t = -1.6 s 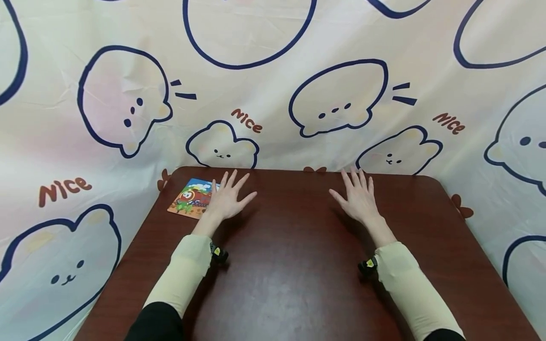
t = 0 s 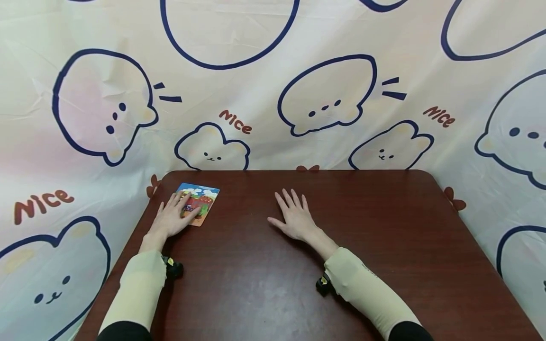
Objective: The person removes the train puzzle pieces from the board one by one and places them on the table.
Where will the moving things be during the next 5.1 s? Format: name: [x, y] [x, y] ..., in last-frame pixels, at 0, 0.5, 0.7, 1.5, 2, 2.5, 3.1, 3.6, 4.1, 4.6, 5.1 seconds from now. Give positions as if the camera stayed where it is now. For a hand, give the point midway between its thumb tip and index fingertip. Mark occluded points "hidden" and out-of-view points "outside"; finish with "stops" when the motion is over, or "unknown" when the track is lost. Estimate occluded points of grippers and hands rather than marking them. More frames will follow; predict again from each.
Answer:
train puzzle board: [192, 204] [198, 205] [204, 204] [219, 209] [232, 212] [234, 213] [234, 213] [241, 215] [249, 217] [257, 217] [264, 218]
puzzle piece with white cloud and red tab: [209, 195] [214, 195] [220, 195] [235, 199] [247, 201] [249, 202] [248, 201] [255, 203] [262, 204] [270, 204] [277, 204]
puzzle piece with blue sky and green tabs: [197, 192] [203, 193] [208, 193] [222, 196] [234, 199] [236, 200] [236, 200] [242, 201] [250, 202] [257, 203] [264, 202]
puzzle piece with sky and yellow-green hill: [185, 190] [190, 192] [195, 192] [209, 196] [221, 199] [223, 200] [223, 200] [229, 201] [236, 204] [244, 204] [251, 203]
left hand: [189, 201] [195, 205] [199, 206] [213, 213] [225, 218] [222, 213] [219, 214] [225, 214] [234, 216] [242, 217] [249, 218]

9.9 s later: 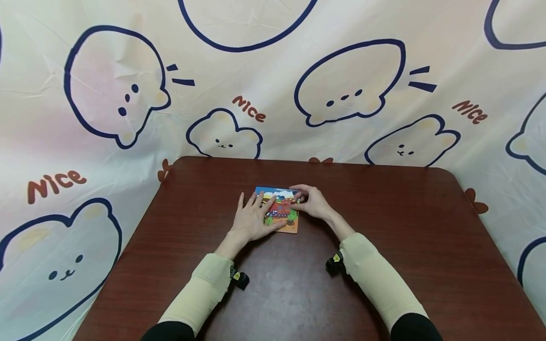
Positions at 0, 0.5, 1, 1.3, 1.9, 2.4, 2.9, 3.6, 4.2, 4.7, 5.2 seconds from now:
puzzle piece with white cloud and red tab: [289, 196] [289, 196] [289, 196] [287, 197] [286, 197] [287, 197] [309, 198] [330, 201] [342, 202] [349, 203] [350, 204]
right hand: [284, 198] [284, 197] [282, 200] [281, 202] [281, 202] [284, 197] [307, 196] [329, 200] [340, 201] [348, 202] [351, 202]

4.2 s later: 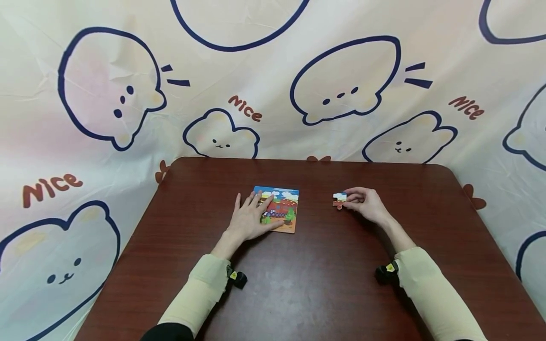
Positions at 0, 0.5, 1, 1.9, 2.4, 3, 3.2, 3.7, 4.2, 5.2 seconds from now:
right hand: [338, 199] [346, 200] [349, 201] [304, 194] [283, 195] [278, 195] [276, 196] stops

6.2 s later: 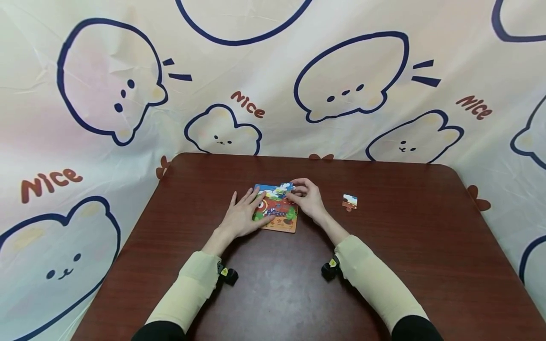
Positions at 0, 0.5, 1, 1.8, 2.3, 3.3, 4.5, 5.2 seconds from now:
puzzle piece with blue sky and green tabs: [285, 189] [306, 190] [323, 192] [327, 197] [327, 198] hidden [326, 199] [326, 199]
right hand: [284, 189] [304, 190] [321, 193] [326, 198] [327, 200] [300, 188] [261, 194] [259, 194]

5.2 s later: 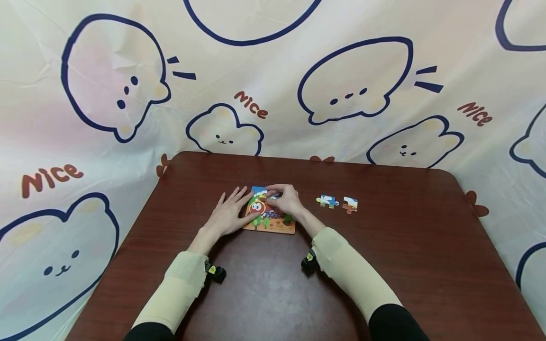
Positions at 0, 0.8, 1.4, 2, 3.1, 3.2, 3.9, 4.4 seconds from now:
puzzle piece with sky and yellow-green hill: [260, 194] [261, 194] [261, 195] [263, 194] [296, 194] [300, 196] [308, 199] [308, 198]
right hand: [260, 194] [260, 194] [259, 194] [261, 193] [295, 193] [298, 193] [305, 197] [306, 197]

